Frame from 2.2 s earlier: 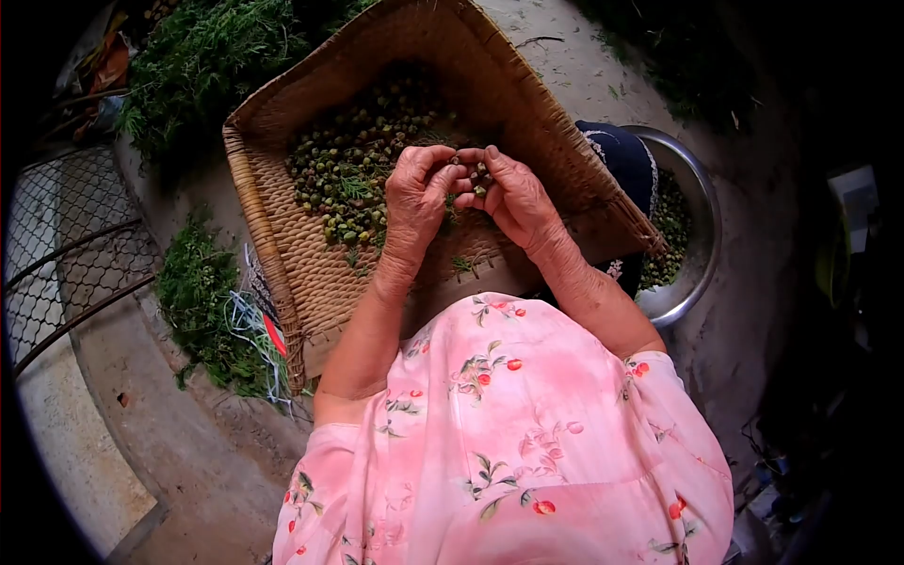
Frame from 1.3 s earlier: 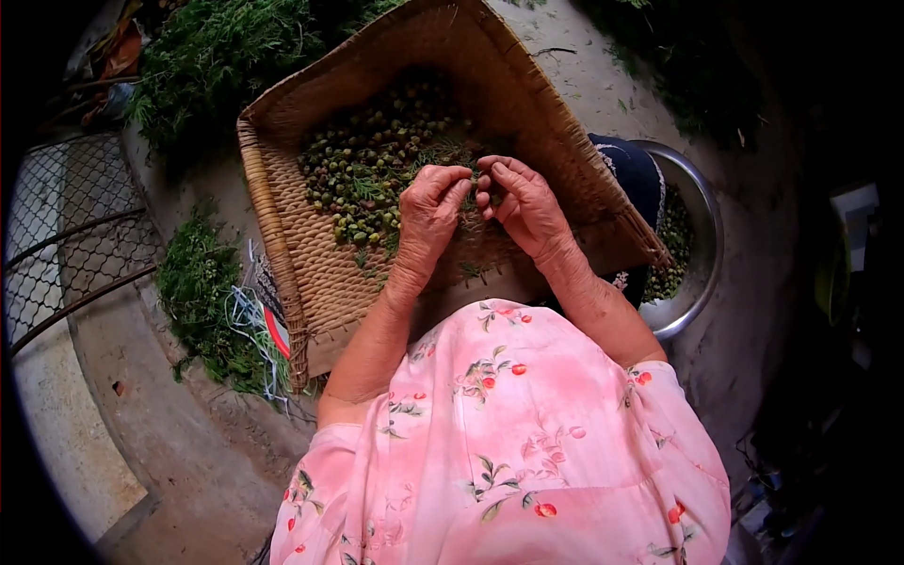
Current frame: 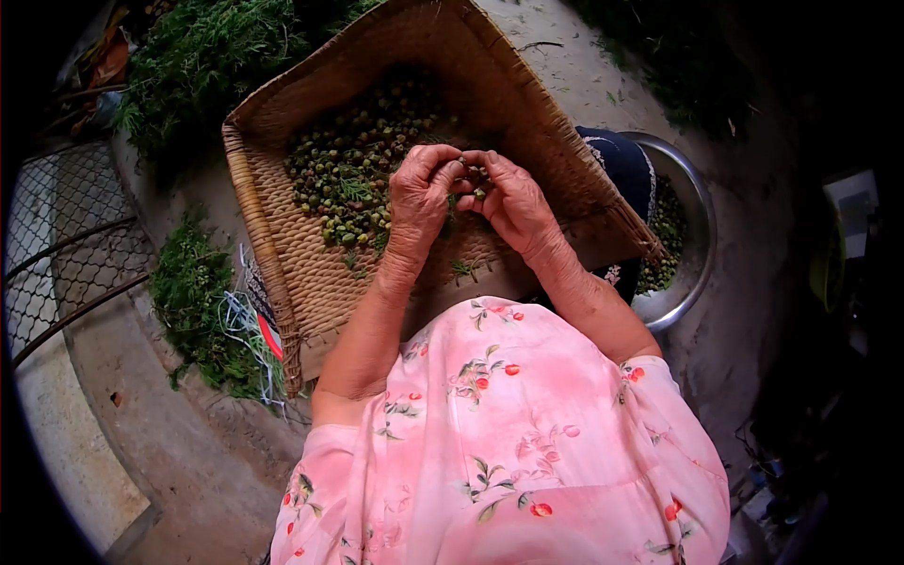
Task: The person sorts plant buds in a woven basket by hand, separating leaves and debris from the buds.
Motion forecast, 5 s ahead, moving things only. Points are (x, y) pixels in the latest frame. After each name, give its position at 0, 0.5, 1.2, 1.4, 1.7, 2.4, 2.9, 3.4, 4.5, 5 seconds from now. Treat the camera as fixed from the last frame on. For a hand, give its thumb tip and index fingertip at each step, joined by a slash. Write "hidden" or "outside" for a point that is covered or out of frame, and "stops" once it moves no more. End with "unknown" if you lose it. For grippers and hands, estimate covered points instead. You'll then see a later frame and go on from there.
handful of green buds: (479, 182) (477, 187) (478, 195) (479, 196) (483, 185) (480, 185) (478, 185) (478, 189) (468, 224) (471, 207)
left hand: (457, 163)/(458, 156) (451, 160)/(453, 152) (460, 176)/(460, 165) (457, 173)/(459, 165) (446, 150)/(444, 142) (443, 150)/(439, 140) (456, 175)/(449, 162) (452, 184)/(447, 170) (446, 234)/(445, 223) (414, 227)/(414, 217)
right hand: (490, 152)/(464, 158) (485, 156)/(464, 159) (476, 163)/(464, 169) (476, 168)/(465, 166) (490, 164)/(478, 157) (482, 162)/(469, 161) (482, 159)/(467, 160) (480, 158)/(467, 164) (466, 182)/(452, 198) (470, 176)/(461, 181)

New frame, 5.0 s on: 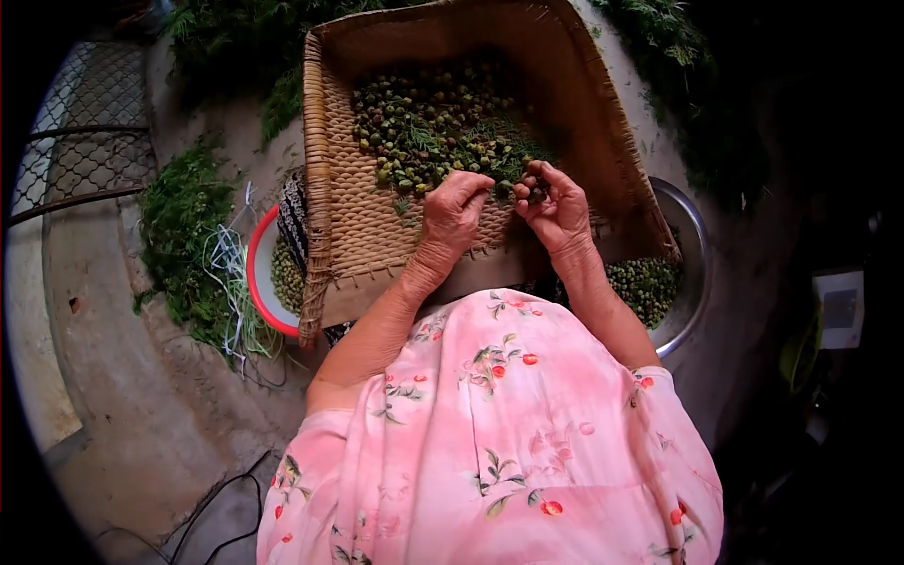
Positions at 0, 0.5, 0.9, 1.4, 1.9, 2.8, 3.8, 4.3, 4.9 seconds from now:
handful of green buds: (537, 191) (579, 190) (561, 198) (542, 199) (550, 206) (541, 194) stops
left hand: (484, 190)/(489, 181) (497, 190)/(503, 177) (505, 184)/(507, 173) (533, 191)/(539, 174) (521, 161)/(522, 149) (509, 149)/(510, 138) (493, 141)/(497, 133) (505, 145)/(508, 135) (547, 196)/(554, 177)
right hand: (544, 164)/(535, 165) (595, 155)/(578, 164) (571, 168)/(557, 174) (554, 166)/(532, 173) (561, 180)/(543, 184) (556, 171)/(535, 170) (556, 174)/(538, 176) (557, 174)/(538, 174) (565, 167)/(540, 168)

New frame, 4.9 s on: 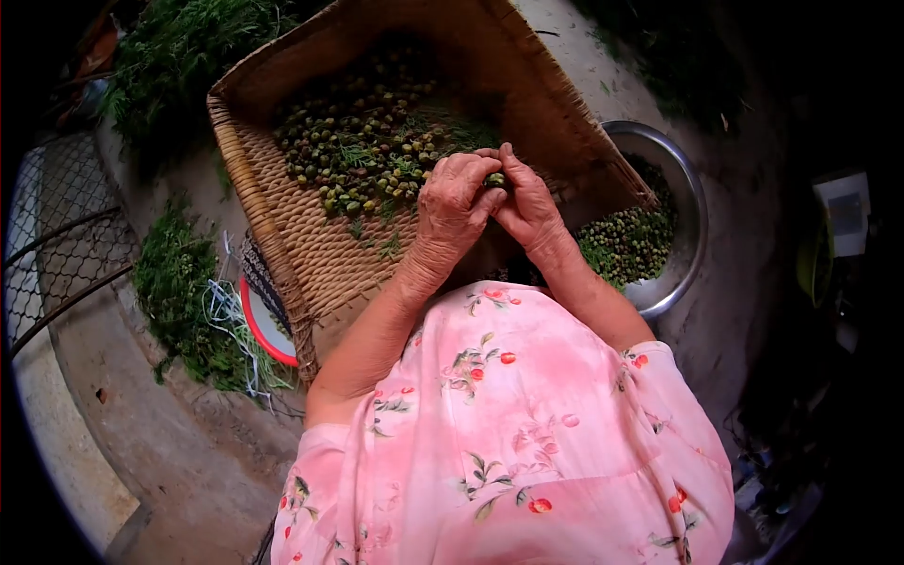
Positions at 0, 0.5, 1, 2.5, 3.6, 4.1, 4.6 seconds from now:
woven wicker basket: (407, 178) (407, 178) (407, 178) (407, 178) (352, 193) stops
left hand: (492, 186)/(493, 164) (436, 138)/(434, 125) (465, 169)/(469, 149) (432, 153)/(434, 136) (244, 197)/(206, 176) (257, 198)/(216, 187) (259, 202)/(222, 188)
right hand: (509, 145)/(482, 153) (504, 148)/(478, 161) (504, 145)/(480, 154) (498, 155)/(480, 168) (638, 223)/(630, 223) (606, 96)/(622, 94) (470, 83)/(478, 58)

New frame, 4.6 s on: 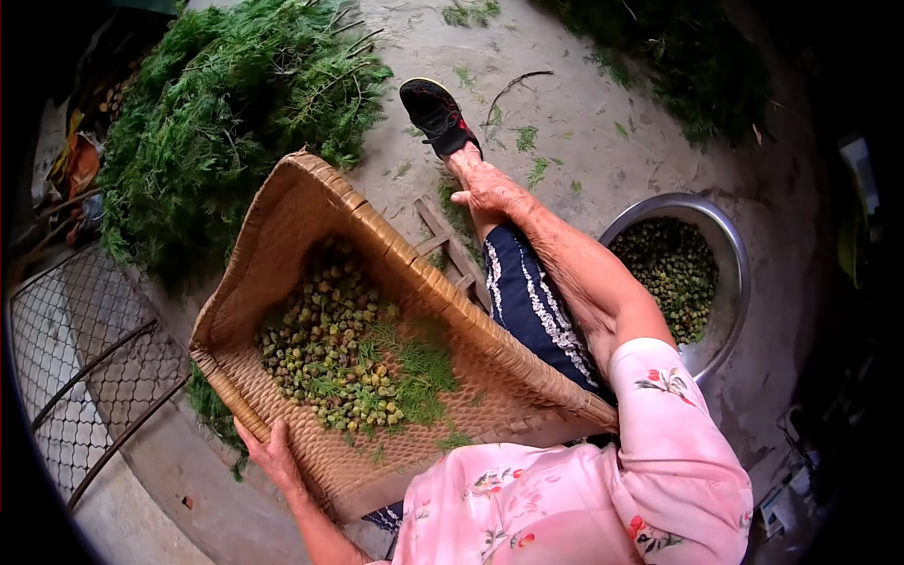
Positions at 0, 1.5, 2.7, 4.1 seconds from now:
woven wicker basket: (364, 353) (371, 337) (361, 350) (321, 346)
left hand: (276, 425)/(239, 411) (277, 407)/(228, 402) (263, 384)/(221, 388) (407, 303)/(394, 279)
right hand: (453, 199)/(455, 154) (614, 322)/(606, 309) (580, 463)/(580, 460) (561, 238)/(559, 230)

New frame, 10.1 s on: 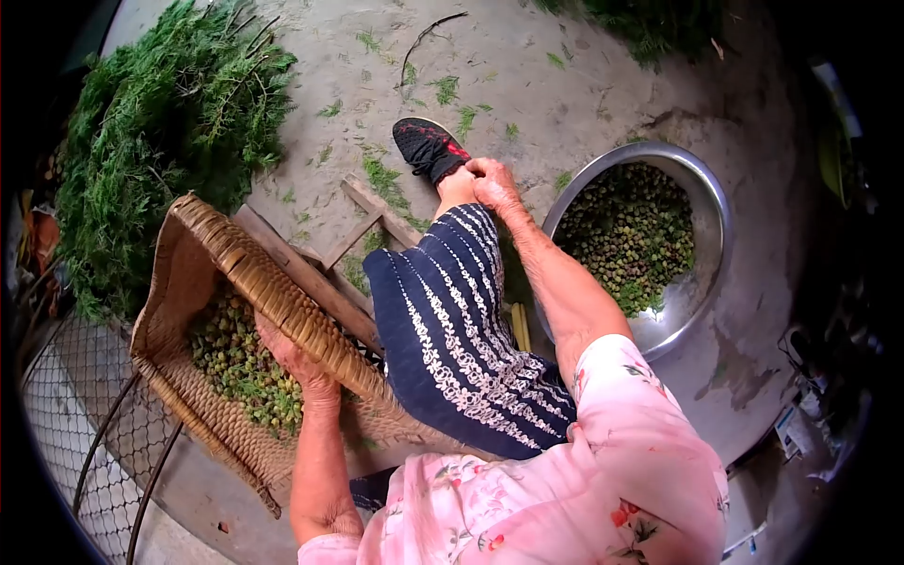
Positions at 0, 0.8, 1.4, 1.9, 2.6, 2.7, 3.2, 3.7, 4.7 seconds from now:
woven wicker basket: (261, 360) (271, 397) (272, 389) (289, 370) (311, 363) stops
left hand: (315, 321)/(294, 303) (278, 353)/(267, 343) (244, 454)/(219, 463) (271, 458)/(246, 468) (302, 455)/(273, 459) (323, 443)/(296, 441) (344, 434)/(315, 430) (331, 426)/(301, 424) (343, 434)/(309, 434)
right hand: (469, 175)/(465, 170) (475, 394)/(466, 383) (441, 463)/(391, 460) (473, 453)/(419, 450) (388, 466)/(350, 470) (371, 452)/(341, 453) (360, 420)/(331, 419) (344, 429)/(303, 423) (312, 373)/(303, 375)

